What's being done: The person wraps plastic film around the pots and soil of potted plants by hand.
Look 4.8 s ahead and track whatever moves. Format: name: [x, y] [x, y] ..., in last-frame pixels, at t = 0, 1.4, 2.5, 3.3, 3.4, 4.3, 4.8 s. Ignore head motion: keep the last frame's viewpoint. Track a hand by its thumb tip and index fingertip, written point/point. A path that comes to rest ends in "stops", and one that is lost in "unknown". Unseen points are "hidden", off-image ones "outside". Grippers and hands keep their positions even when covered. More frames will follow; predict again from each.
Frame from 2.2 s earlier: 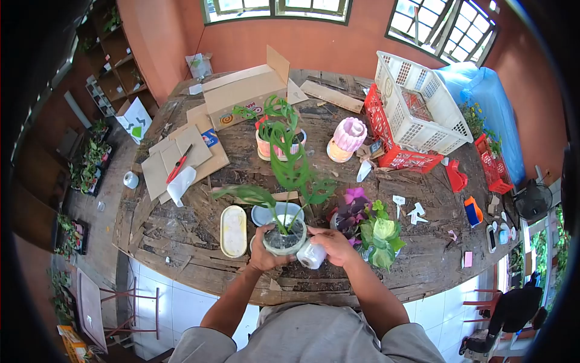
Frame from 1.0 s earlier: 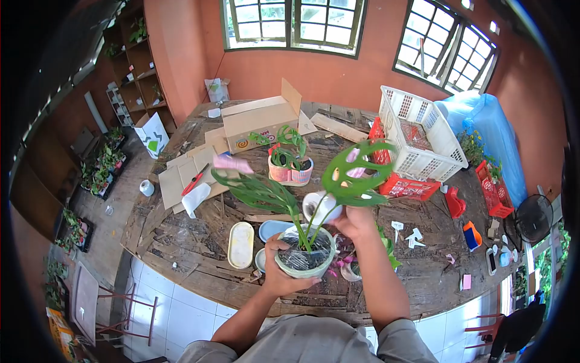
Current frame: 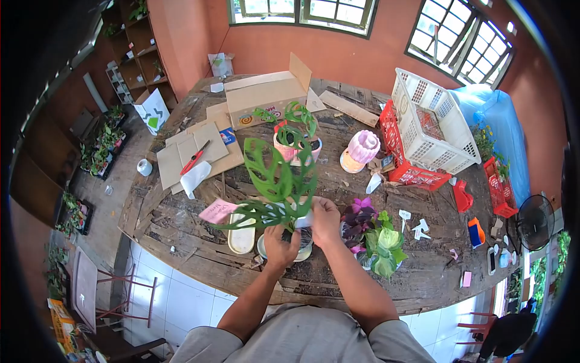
monstera plant in pale green pot: [294, 240] [296, 237] [317, 246] [294, 234] [296, 233] [289, 222] [311, 253]
roll of clear plastic film: [304, 218] [303, 265] [328, 211] [318, 248] [318, 248] [305, 264] [317, 215]
left hand: [297, 231]/[289, 219] [293, 257]/[290, 224] [315, 279]/[316, 237] [305, 253]/[290, 215] [297, 254]/[291, 207] [296, 247]/[280, 206] [309, 287]/[309, 235]
right hand: [314, 200]/[311, 201] [303, 257]/[307, 253] [334, 205]/[330, 193] [321, 234]/[318, 229] [322, 234]/[318, 230] [306, 266]/[303, 255] [317, 221]/[316, 204]

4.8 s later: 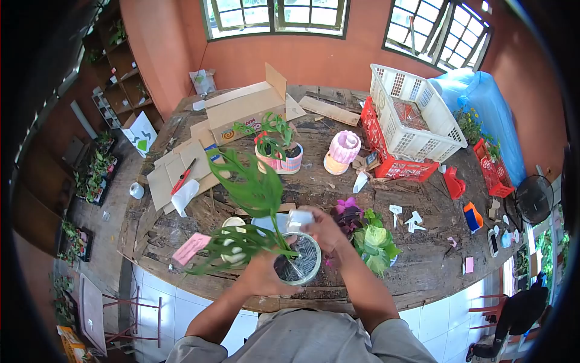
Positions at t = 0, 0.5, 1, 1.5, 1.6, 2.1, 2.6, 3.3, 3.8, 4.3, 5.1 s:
monstera plant in pale green pot: [295, 258] [291, 248] [288, 251] [290, 252] [291, 251] [291, 246] [293, 250] [293, 253] [297, 245] [293, 222] [301, 256]
roll of clear plastic film: [301, 221] [308, 217] [299, 230] [307, 236] [308, 241] [293, 274] [292, 284] [288, 285] [300, 277] [309, 269] hidden
left hand: [298, 291]/[292, 240] [297, 275]/[280, 233] [295, 268]/[275, 239] [285, 240]/[283, 235] [287, 240]/[285, 237] [285, 235]/[282, 234] [289, 238]/[288, 236] [285, 278]/[290, 236] [287, 266]/[294, 237] [305, 248]/[295, 209] [300, 275]/[286, 230]
right hand: [301, 226]/[299, 210] [317, 213]/[315, 204] [307, 221]/[305, 215] [316, 223]/[313, 220] [316, 226]/[314, 224] [293, 267]/[300, 263] [289, 278]/[300, 275] [289, 278]/[301, 272] [294, 275]/[303, 267] [308, 265]/[319, 246] [306, 256]/[304, 242]

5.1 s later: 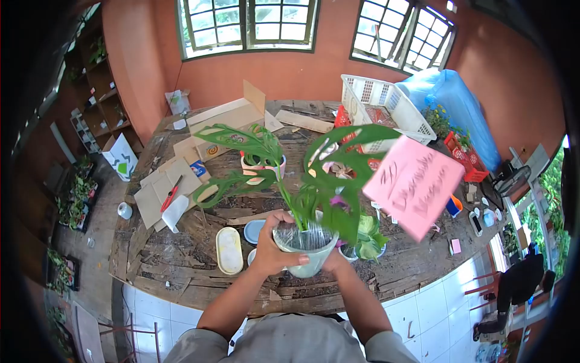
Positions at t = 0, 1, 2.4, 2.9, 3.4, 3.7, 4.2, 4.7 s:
monstera plant in pale green pot: [305, 241] [298, 251] [294, 248] [302, 253] [316, 256] [321, 252] [315, 247] [310, 246]
roll of clear plastic film: hidden hidden [307, 225] [316, 231] [337, 253] [345, 253] [340, 282] [328, 286]
left hand: [307, 258]/[288, 221] [309, 265]/[297, 247] [294, 249]/[291, 247] [304, 250]/[298, 248] [313, 251]/[309, 244] [320, 244]/[315, 239] [315, 239]/[307, 237] [309, 235]/[302, 234]
right hand: [305, 250]/[300, 237] [325, 223]/[321, 218] [325, 227]/[320, 215] [319, 216]/[319, 211] [332, 251]/[344, 233] [343, 255]/[354, 242] [341, 268]/[346, 269] [328, 272]/[333, 275]

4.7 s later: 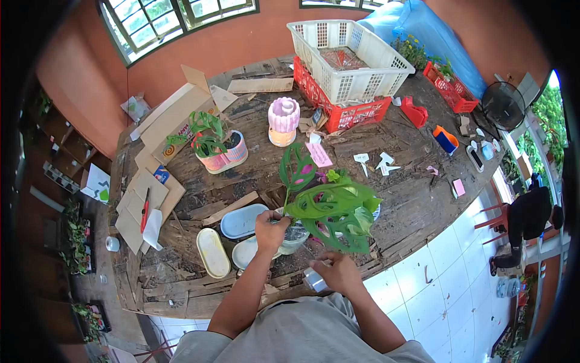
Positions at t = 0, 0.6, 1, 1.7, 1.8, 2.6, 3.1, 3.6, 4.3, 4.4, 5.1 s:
monstera plant in pale green pot: [291, 231] [293, 227] [276, 221] [271, 259] [272, 264] [279, 249] [260, 229] [241, 228] [240, 227] [236, 229] [234, 228]
roll of clear plastic film: [317, 278] [307, 259] [303, 258] [269, 230] [262, 223] [312, 213] [319, 226] [303, 244] [291, 260] [293, 264] [276, 260]
left hand: [286, 219]/[279, 219] [295, 261]/[282, 222] [293, 243]/[263, 219] [293, 291]/[250, 255] [290, 296]/[252, 260] [290, 274]/[267, 245] [277, 245]/[252, 227] [259, 234]/[228, 228] [261, 236]/[227, 231] [260, 236]/[225, 230] [245, 245]/[228, 229]
right hand: [313, 263]/[321, 262] [301, 253]/[307, 244] [302, 260]/[301, 249] [274, 252]/[265, 233] [280, 224]/[272, 205] [302, 200]/[295, 174] [303, 216]/[316, 199] [292, 230]/[303, 227] [285, 245]/[291, 242] [286, 251]/[293, 249] [263, 254]/[269, 245]

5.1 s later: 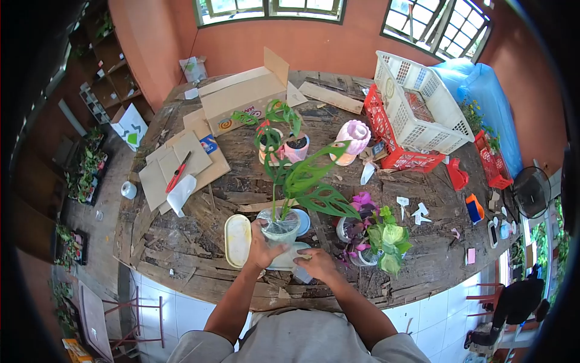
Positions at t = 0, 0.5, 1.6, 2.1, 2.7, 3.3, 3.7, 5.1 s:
monstera plant in pale green pot: [279, 227] [267, 215] [317, 260] [304, 233] [283, 232] [283, 237] [283, 236] [290, 261]
roll of clear plastic film: [304, 270] [297, 275] [352, 234] [336, 267] [310, 269] [304, 268] [302, 267] [336, 234]
left hand: [287, 247]/[270, 225] [281, 228]/[247, 207] [332, 277]/[303, 243] [321, 251]/[287, 229] [302, 247]/[270, 233] [287, 233]/[272, 221] [290, 264]/[282, 217] [296, 276]/[277, 234]
right hand: [295, 260]/[300, 253] [298, 278]/[298, 267] [369, 227]/[368, 209] [348, 258]/[342, 244] [309, 261]/[302, 254] [303, 261]/[302, 259] [302, 261]/[297, 252] [345, 231]/[342, 212]

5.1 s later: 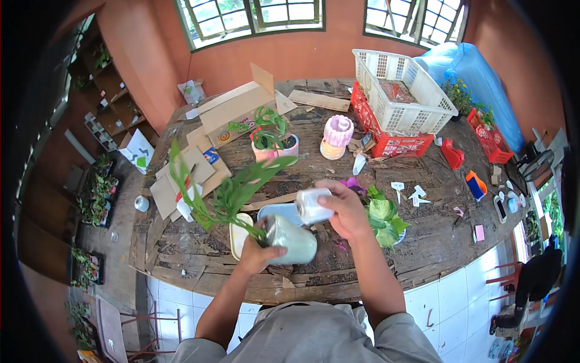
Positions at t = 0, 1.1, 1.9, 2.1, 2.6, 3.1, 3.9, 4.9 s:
monstera plant in pale green pot: [281, 240] [279, 234] [293, 242] [298, 239] [292, 245] [290, 242] [290, 255] [408, 166]
roll of clear plastic film: [314, 206] [297, 269] [322, 261] [327, 259] hidden hidden hidden [362, 269]
left hand: [284, 250]/[269, 218] [283, 243]/[259, 214] [302, 256]/[295, 217] [302, 254]/[289, 215] [286, 241]/[283, 220] [286, 231]/[281, 227] [270, 251]/[274, 240] [388, 170]/[380, 156]
right hand: [320, 201]/[318, 186] [295, 257]/[289, 250] [312, 268]/[314, 254] [320, 271]/[317, 259] [305, 241]/[306, 236] [298, 242]/[301, 236] [292, 285]/[303, 235] [402, 198]/[428, 148]

